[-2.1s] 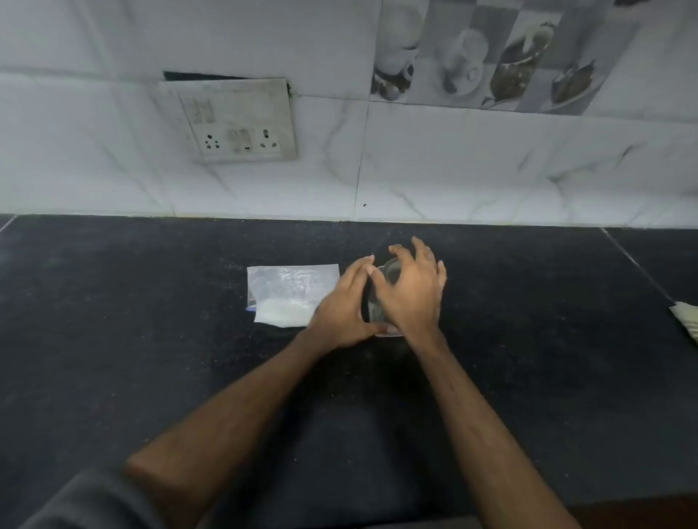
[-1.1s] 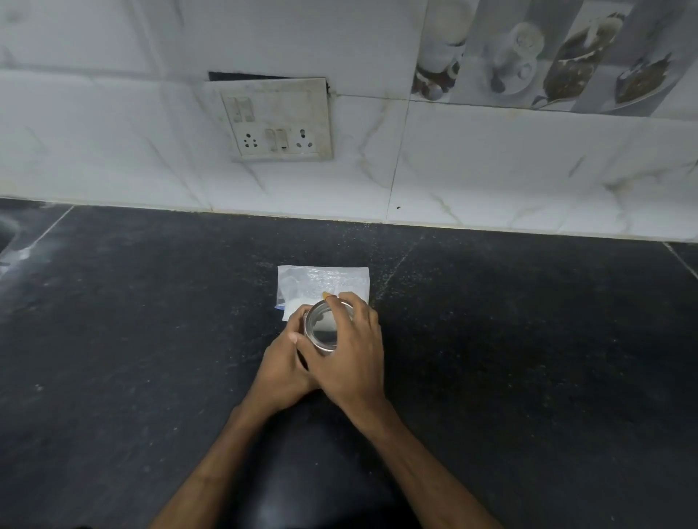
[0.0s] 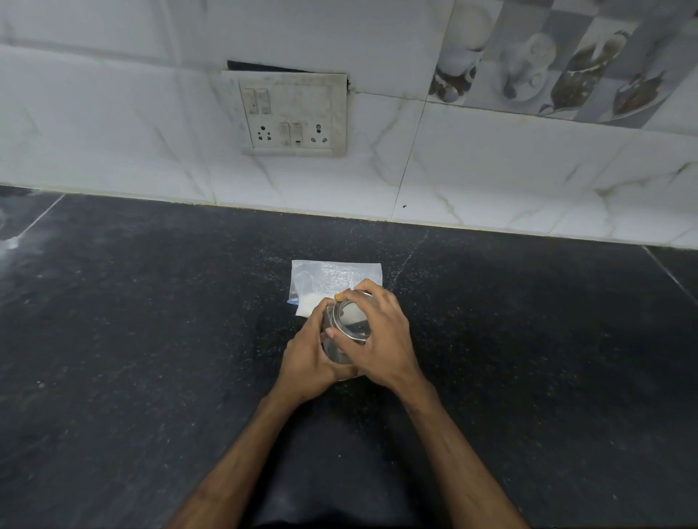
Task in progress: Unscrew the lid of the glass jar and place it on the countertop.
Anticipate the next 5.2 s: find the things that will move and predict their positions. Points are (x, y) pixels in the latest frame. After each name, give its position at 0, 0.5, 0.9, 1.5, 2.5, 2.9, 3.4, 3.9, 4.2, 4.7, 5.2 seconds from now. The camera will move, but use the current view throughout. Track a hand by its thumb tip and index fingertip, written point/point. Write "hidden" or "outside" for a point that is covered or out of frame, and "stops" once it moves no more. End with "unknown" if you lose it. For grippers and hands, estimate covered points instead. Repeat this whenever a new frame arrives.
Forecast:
left hand: (369, 371)/(349, 302) (361, 379)/(350, 301) (368, 342)/(357, 288) (370, 348)/(351, 290) (370, 363)/(347, 294) (374, 353)/(350, 292) (372, 360)/(351, 293) stops
right hand: (329, 328)/(340, 296) (327, 350)/(339, 288) (331, 310)/(343, 283) (329, 322)/(340, 288) (329, 317)/(350, 278) (334, 333)/(328, 290) (328, 321)/(335, 275) (342, 343)/(324, 293) (340, 342)/(321, 298) (326, 326)/(342, 276) (342, 342)/(326, 294)

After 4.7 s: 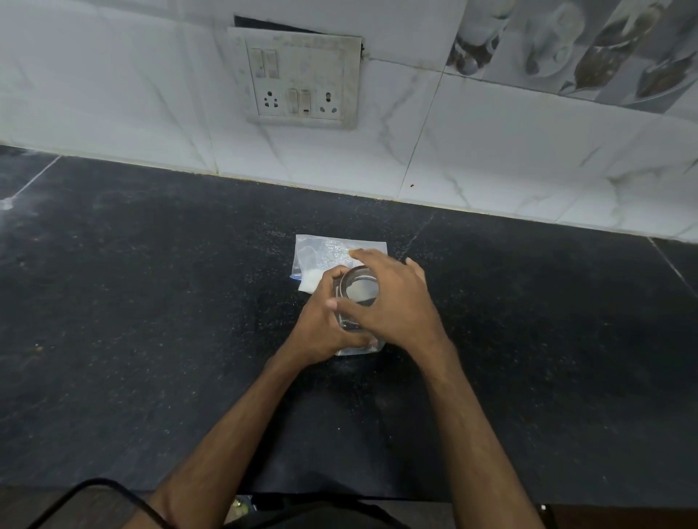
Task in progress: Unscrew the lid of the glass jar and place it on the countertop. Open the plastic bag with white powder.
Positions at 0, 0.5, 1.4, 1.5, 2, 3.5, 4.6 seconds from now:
round metal jar lid: (361, 289) (360, 294) (361, 293) (360, 295) (364, 292) (436, 325) (437, 318)
left hand: (376, 341)/(353, 274) (374, 340)/(354, 271) (374, 342)/(354, 272) (373, 340)/(355, 272) (379, 341)/(357, 272) (376, 344)/(352, 268) (315, 232)/(303, 223)
right hand: (332, 300)/(350, 250) (347, 317)/(333, 268) (335, 314)/(349, 251) (347, 317)/(343, 261) (348, 311)/(348, 252) (414, 335)/(428, 340) (369, 228)/(378, 225)

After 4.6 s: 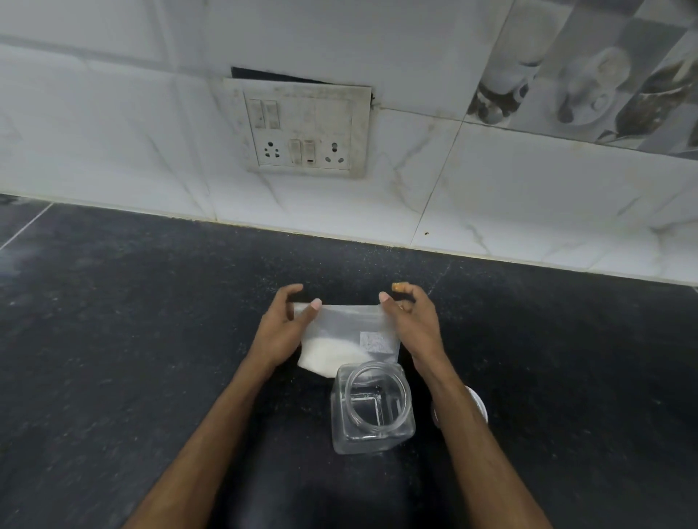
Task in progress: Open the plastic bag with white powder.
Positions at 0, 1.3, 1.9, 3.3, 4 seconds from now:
zip bag of white powder: (347, 337) (357, 280) (304, 342) (314, 332) (369, 406)
left hand: (317, 302)/(305, 288) (304, 251)/(293, 242) (283, 258)/(278, 225) (187, 260)/(170, 235) (371, 324)/(368, 296)
right hand: (379, 295)/(390, 289) (416, 275)/(433, 238) (294, 275)/(302, 242) (409, 237)/(417, 231) (459, 363)/(492, 291)

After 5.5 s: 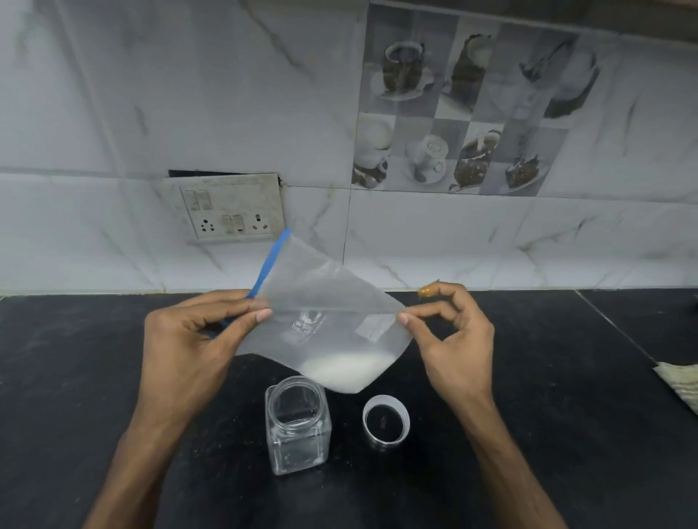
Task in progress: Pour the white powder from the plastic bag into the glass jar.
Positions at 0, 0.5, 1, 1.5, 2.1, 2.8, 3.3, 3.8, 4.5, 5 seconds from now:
zip bag of white powder: (320, 322) (328, 324) (335, 318) (328, 326) (346, 328) (352, 345) (352, 355) (343, 350) (342, 345) (334, 343)
left hand: (269, 318)/(265, 297) (279, 328)/(280, 310) (287, 330)/(288, 308) (280, 331)/(278, 311) (297, 341)/(296, 321) (294, 362)/(296, 349) (294, 391)/(296, 385) (286, 387)/(285, 387) (292, 405)/(288, 373) (287, 407)/(283, 376)
right hand: (397, 315)/(417, 297) (411, 313)/(419, 312) (424, 312)/(414, 301) (416, 320)/(408, 306) (429, 316)/(433, 314) (413, 336)/(420, 308) (410, 327)/(436, 315) (403, 324)/(407, 320) (404, 321)/(408, 315) (398, 337)/(390, 304)

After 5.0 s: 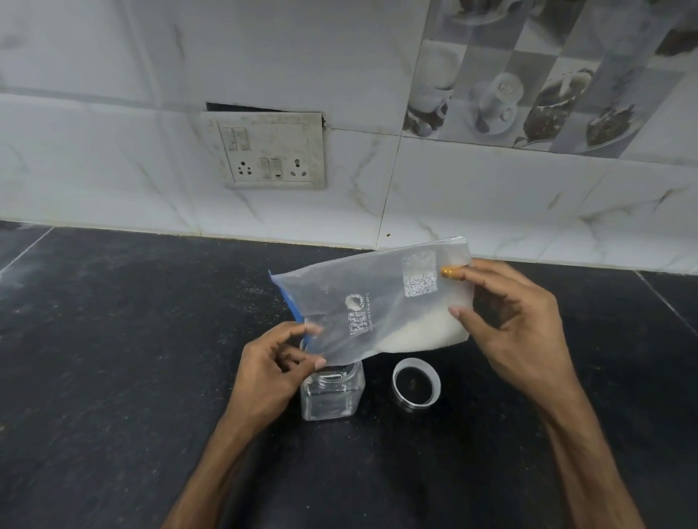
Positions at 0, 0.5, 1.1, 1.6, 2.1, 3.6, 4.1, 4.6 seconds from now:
right hand: (452, 304)/(449, 266) (455, 299)/(467, 280) (442, 329)/(429, 288) (452, 309)/(448, 294) (458, 313)/(458, 299) (459, 310)/(461, 293) (453, 303)/(455, 285) (456, 303)/(460, 285)

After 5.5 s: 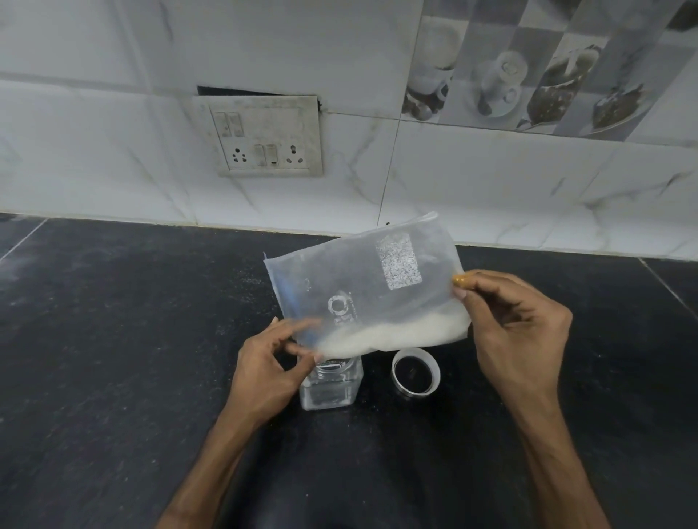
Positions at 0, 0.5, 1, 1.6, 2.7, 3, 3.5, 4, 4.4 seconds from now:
right hand: (459, 290)/(463, 273) (457, 291)/(461, 272) (470, 286)/(476, 267) (466, 285)/(475, 264) (455, 304)/(481, 274) (455, 303)/(485, 279) (455, 299)/(492, 274) (453, 295)/(489, 272) (452, 294)/(487, 271)

